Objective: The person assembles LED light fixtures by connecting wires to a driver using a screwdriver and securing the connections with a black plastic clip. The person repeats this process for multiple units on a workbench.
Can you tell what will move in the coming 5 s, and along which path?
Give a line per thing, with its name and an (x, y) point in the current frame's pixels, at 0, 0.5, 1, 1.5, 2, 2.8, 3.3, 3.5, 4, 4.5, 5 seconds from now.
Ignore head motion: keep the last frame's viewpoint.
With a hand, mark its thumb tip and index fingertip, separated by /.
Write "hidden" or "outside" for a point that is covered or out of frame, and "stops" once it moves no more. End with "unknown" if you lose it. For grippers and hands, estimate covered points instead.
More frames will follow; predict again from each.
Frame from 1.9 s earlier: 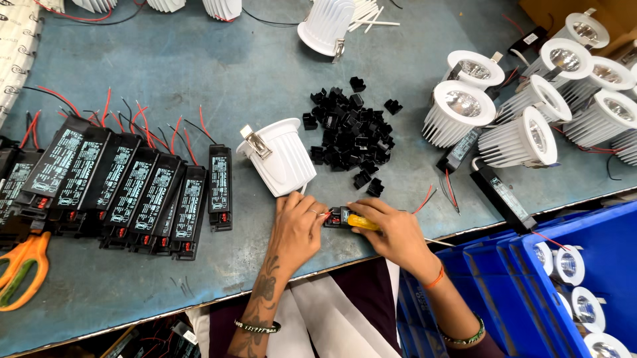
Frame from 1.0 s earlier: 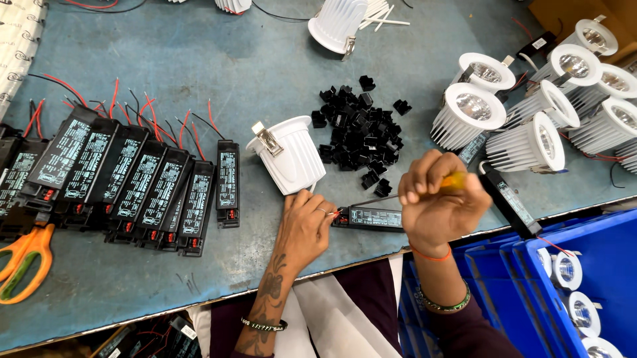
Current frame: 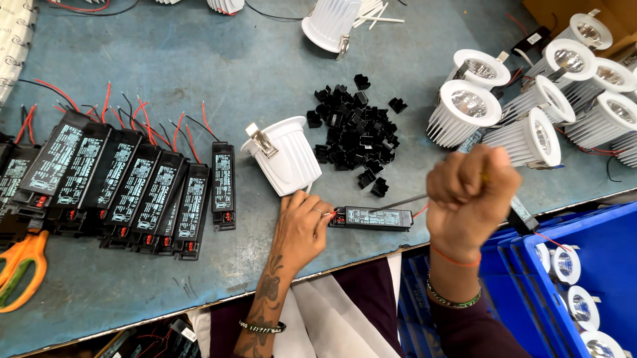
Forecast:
yellow-handled screwdriver: (423, 196) (406, 197) (401, 193) (406, 185) (412, 197) (383, 206) (374, 207) (372, 206) (369, 199) (368, 201) (388, 222)
right hand: (504, 151)/(469, 192) (468, 155)/(441, 187) (457, 147)/(419, 175) (455, 134)/(420, 157) (472, 159)/(445, 193) (430, 158)/(420, 200) (412, 165)/(409, 204) (408, 167)/(406, 206) (413, 166)/(410, 206) (411, 173)/(405, 210) (344, 226)/(352, 196)

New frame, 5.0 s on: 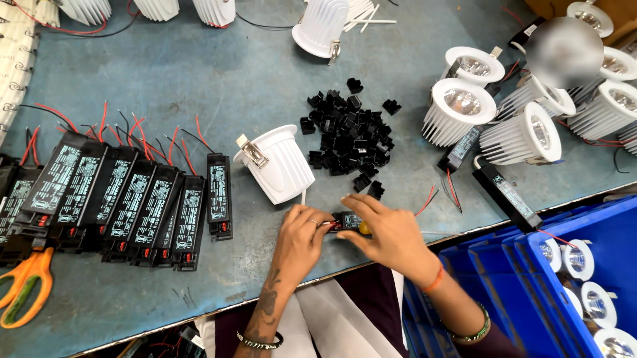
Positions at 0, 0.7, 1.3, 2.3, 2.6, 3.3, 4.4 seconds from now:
yellow-handled screwdriver: (383, 230) (387, 234) (403, 231) (391, 232) (393, 235) (393, 235) (392, 241)
right hand: (340, 235)/(346, 205) (340, 231)/(341, 213) (366, 212)/(367, 206) (341, 225)/(341, 214) (340, 229)/(339, 213) (335, 230)/(339, 209) (334, 240)/(337, 213)

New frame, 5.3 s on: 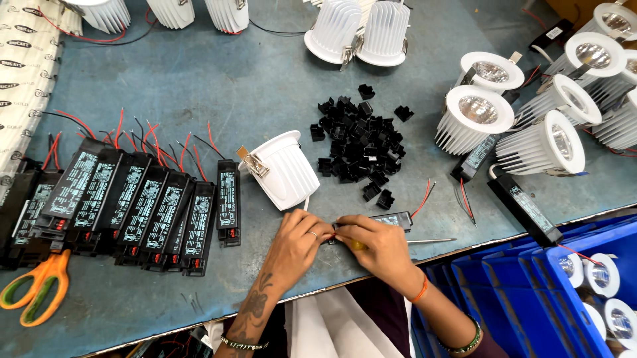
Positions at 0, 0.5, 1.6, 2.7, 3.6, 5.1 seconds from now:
yellow-handled screwdriver: (403, 243) (402, 242) (409, 239) (417, 214) (375, 224) (366, 223)
right hand: (339, 237)/(339, 231) (343, 235)/(343, 230) (348, 244)/(347, 225) (484, 186)/(433, 214) (411, 183)/(404, 221) (396, 186)/(393, 222)

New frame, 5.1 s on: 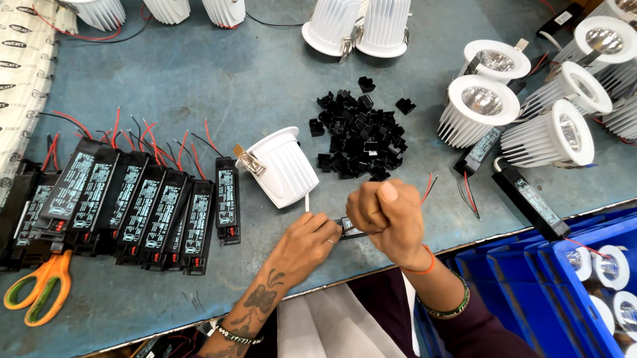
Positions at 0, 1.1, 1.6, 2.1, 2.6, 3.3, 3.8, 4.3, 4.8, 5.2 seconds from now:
yellow-handled screwdriver: (360, 225) (357, 227) (356, 224) (365, 228) (443, 150) (439, 167) stops
small black plastic clip: (384, 195) (384, 195) (384, 195) (384, 195) (384, 195) (384, 195) (384, 195) (385, 195) (345, 247) (336, 245)
left hand: (332, 240)/(337, 231) (329, 226)/(323, 239) (328, 229)/(329, 228) (325, 228)/(324, 227) (299, 220)/(302, 208) (265, 276)/(261, 265) (247, 259)/(249, 249) (298, 261)/(301, 253) (344, 267)/(339, 233) (335, 259)/(332, 232)
right hand: (390, 187)/(388, 224) (387, 200)/(382, 232) (389, 199)/(387, 232) (413, 217)/(396, 242) (425, 134)/(431, 113) (405, 189)/(407, 187) (385, 206)/(395, 189) (384, 196)/(391, 185) (347, 243)/(343, 237) (354, 241)/(363, 218)

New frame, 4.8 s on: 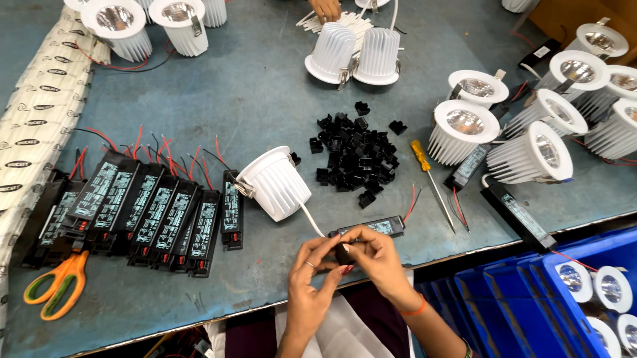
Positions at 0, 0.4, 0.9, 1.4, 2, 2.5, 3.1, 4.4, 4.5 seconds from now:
black LED driver: (368, 231) (364, 233) (382, 227) (383, 226) (380, 227) (382, 227) (383, 230) (371, 236) (370, 237)
small black plastic clip: (343, 254) (334, 250) (342, 226) (339, 224) (347, 225) (349, 225) hidden (343, 233) (343, 238)
left hand: (341, 269)/(336, 237) (333, 262)/(331, 236) (344, 232)/(340, 210) (339, 231)/(338, 209) (351, 236)/(355, 208) (350, 230)/(354, 211) (347, 238)/(352, 220) (348, 250)/(347, 224) (346, 248)/(351, 228)
right hand: (345, 249)/(341, 243) (351, 245)/(359, 223) (368, 234)/(380, 211) (366, 234)/(378, 209) (363, 234)/(375, 209) (363, 233)/(376, 209) (364, 235)/(376, 210) (356, 245)/(371, 236) (355, 249)/(362, 227)

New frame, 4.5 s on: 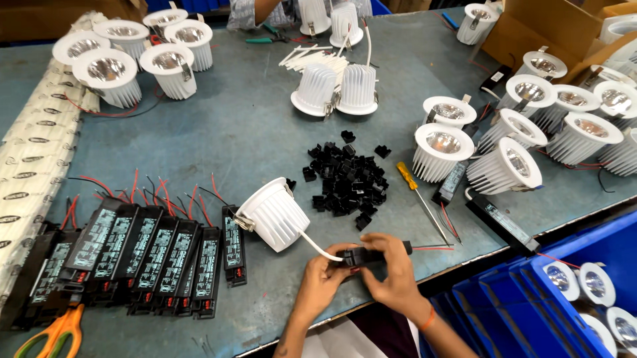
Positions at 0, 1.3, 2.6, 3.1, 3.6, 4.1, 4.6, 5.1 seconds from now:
yellow-handled screwdriver: (421, 199) (421, 199) (421, 199) (421, 199) (420, 190) (390, 168) (369, 181) (369, 181)
black LED driver: (376, 255) (379, 250) (366, 253) (377, 246) (372, 265) stops
small black plastic clip: (349, 259) (353, 256) hidden hidden (339, 261) stops
left hand: (355, 268)/(357, 248) (357, 275)/(349, 233) (342, 265)/(341, 252) (349, 262)/(343, 254) (350, 261)/(344, 262) stops
right hand: (364, 267)/(370, 244) (339, 269)/(350, 249) (314, 251)/(321, 197) (297, 237)/(302, 187) (413, 190)/(420, 188) (388, 166)/(389, 162) (377, 172)/(368, 161) (272, 219)/(276, 156)

